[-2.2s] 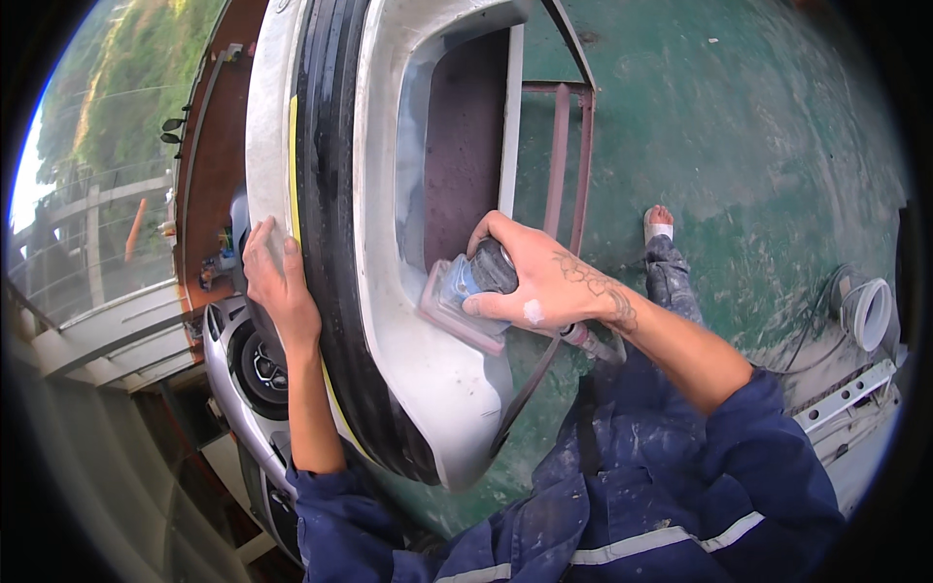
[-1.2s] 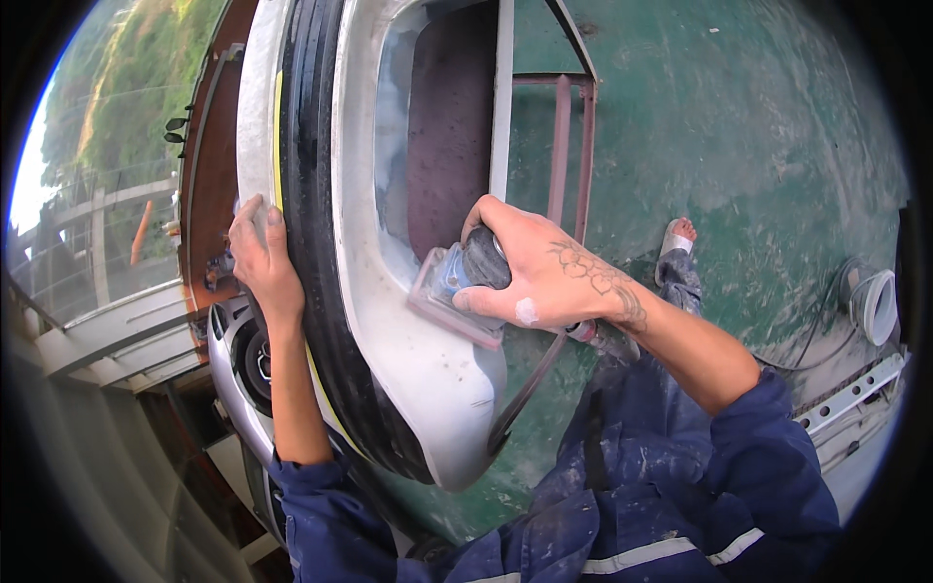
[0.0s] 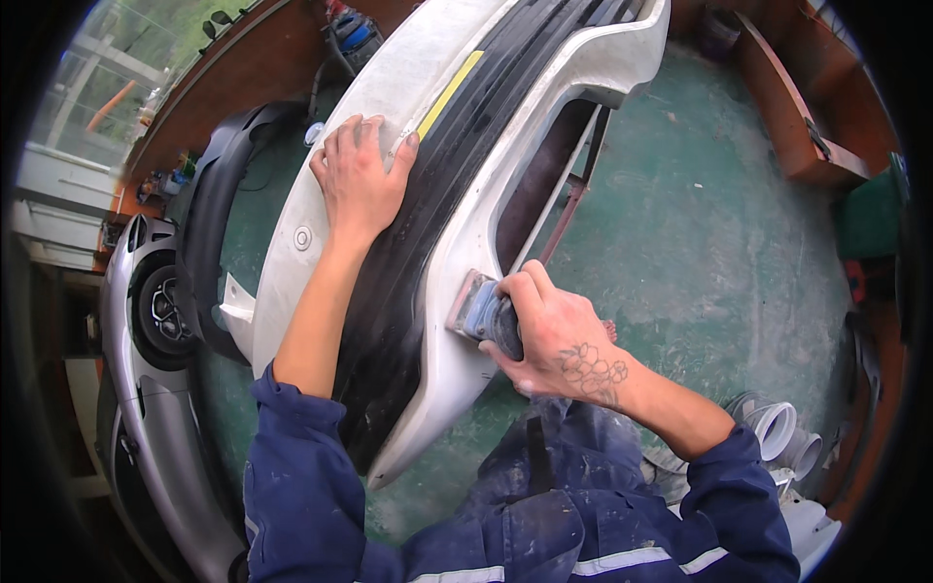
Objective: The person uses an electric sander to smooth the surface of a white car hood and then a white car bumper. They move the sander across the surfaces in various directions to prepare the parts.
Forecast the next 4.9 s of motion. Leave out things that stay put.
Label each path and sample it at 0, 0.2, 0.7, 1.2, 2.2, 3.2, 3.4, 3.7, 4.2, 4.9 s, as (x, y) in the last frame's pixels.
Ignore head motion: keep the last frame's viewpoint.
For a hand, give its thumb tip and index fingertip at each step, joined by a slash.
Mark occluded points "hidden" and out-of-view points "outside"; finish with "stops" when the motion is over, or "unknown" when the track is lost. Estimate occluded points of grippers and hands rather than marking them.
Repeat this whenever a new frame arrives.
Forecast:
blue and black palm sander: (487, 310) (499, 296) (518, 254) (508, 386) (510, 358) (509, 359) (482, 404) (482, 381) (413, 473) (402, 473)
left hand: (411, 141)/(375, 119) (398, 144)/(366, 124) (316, 301)/(285, 273) (326, 302)/(297, 272) (292, 288)/(274, 256) (279, 294)/(265, 262) (280, 297)/(265, 265) (284, 300)/(267, 267) (293, 289)/(274, 257) (324, 291)/(300, 254)
right hand: (497, 341)/(510, 288) (501, 325)/(522, 276) (511, 273)/(548, 235) (499, 396)/(535, 364) (490, 375)/(537, 350) (488, 380)/(535, 355) (462, 424)/(510, 394) (472, 410)/(504, 380) (418, 486)/(417, 486) (411, 485)/(408, 480)

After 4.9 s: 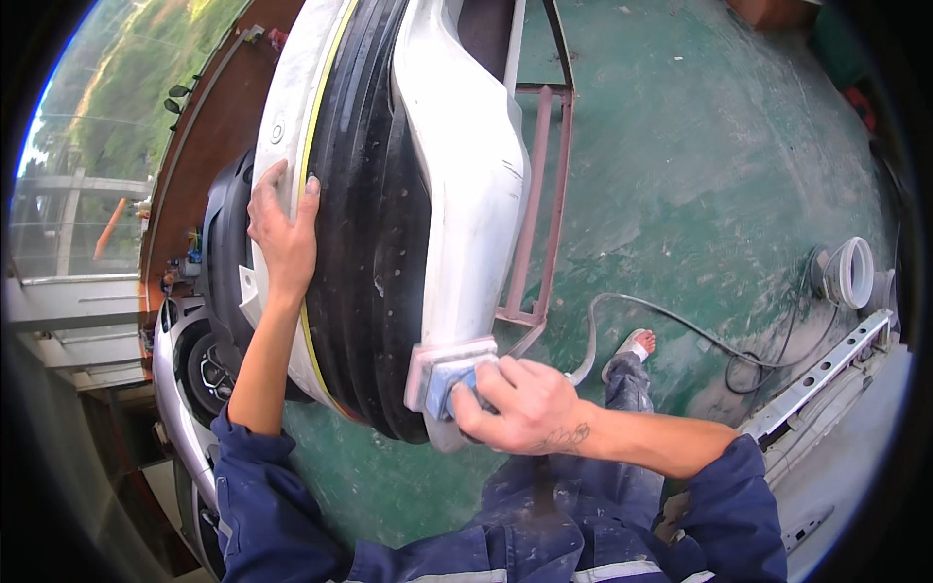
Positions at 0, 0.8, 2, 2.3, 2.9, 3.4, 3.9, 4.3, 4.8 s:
blue and black palm sander: (453, 380) (464, 302) (500, 248) (483, 293) (479, 260) (482, 244) (427, 224) (436, 260) (432, 387)
left hand: (310, 184)/(282, 164) (324, 170)/(298, 154) (327, 169)/(299, 151) (326, 169)/(299, 151) (329, 171)/(300, 154) (331, 173)/(302, 157) (345, 158)/(319, 137) (360, 142)/(323, 119) (369, 137)/(334, 114)
right hand: (474, 402)/(463, 385) (460, 336)/(496, 283) (478, 279)/(536, 232) (469, 324)/(515, 278) (479, 309)/(505, 249) (481, 286)/(497, 220) (455, 242)/(417, 185) (455, 281)/(433, 220) (446, 407)/(435, 375)

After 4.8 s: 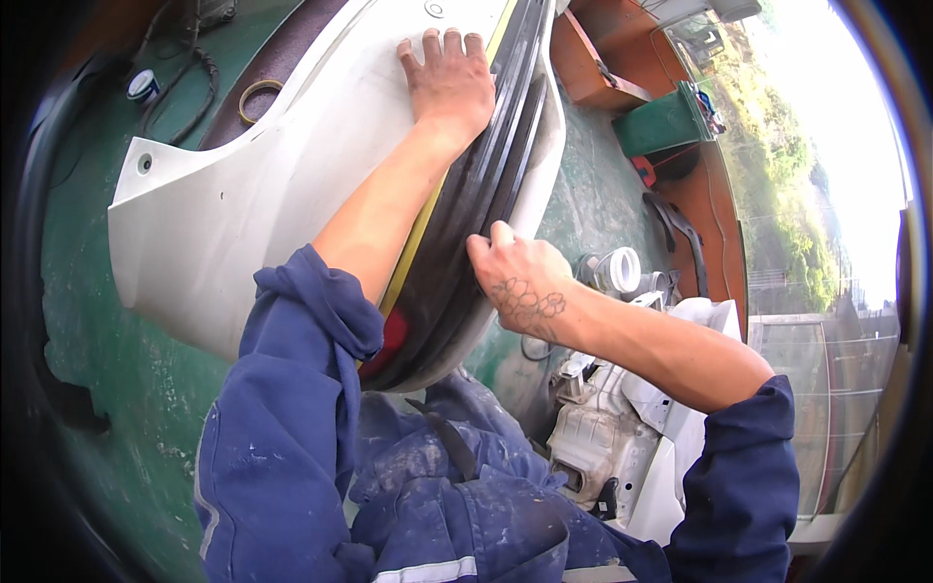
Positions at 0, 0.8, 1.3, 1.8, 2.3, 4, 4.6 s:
blue and black palm sander: (485, 277) (547, 139) (507, 229) (535, 177) (495, 331) (542, 214) (520, 255)
left hand: (485, 74)/(465, 39) (481, 81)/(464, 41) (477, 79)/(458, 38) (475, 78)/(457, 39) (473, 77)/(452, 38) (391, 121)/(371, 80) (376, 120)/(351, 76)
right hand: (505, 289)/(497, 261) (566, 153)/(545, 121) (534, 242)/(512, 209) (552, 195)/(546, 155) (489, 352)/(512, 317) (535, 220)/(571, 203) (518, 257)/(538, 247)

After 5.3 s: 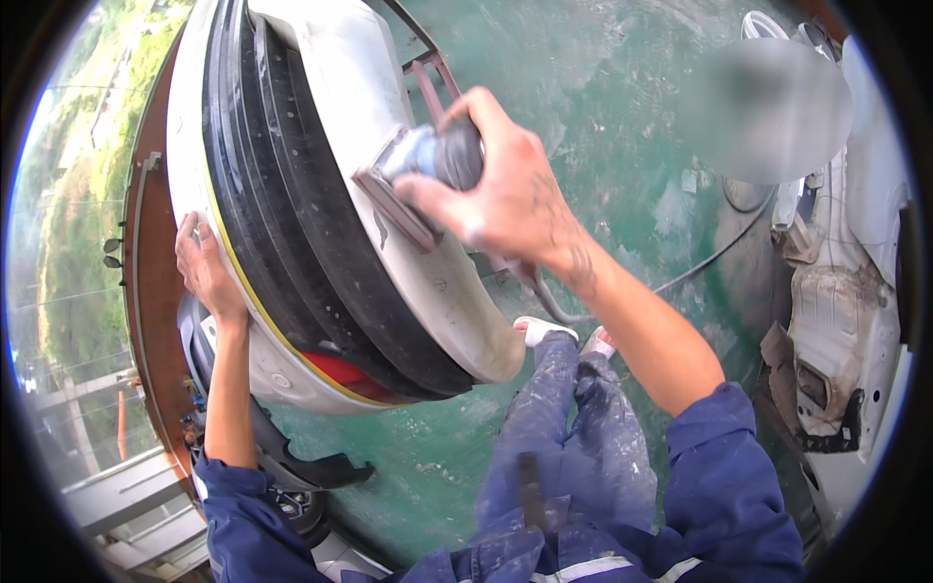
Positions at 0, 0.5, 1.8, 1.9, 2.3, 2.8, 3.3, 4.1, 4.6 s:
blue and black palm sander: (421, 172) (501, 316) (454, 211) (435, 194) (351, 105) (336, 26) (392, 102) (414, 113) (358, 52)
left hand: (201, 232)/(192, 213) (190, 240)/(186, 222) (191, 246)/(187, 229) (191, 246)/(187, 229) (202, 248)/(191, 231) (213, 242)/(195, 225) (221, 243)/(202, 226) stops
right hand: (406, 191)/(453, 135) (495, 345)/(516, 295) (441, 237)/(475, 185) (429, 216)/(465, 167) (351, 135)/(393, 72) (328, 42)/(377, 0) (378, 119)/(430, 67) (401, 129)/(450, 81) (352, 71)/(390, 15)

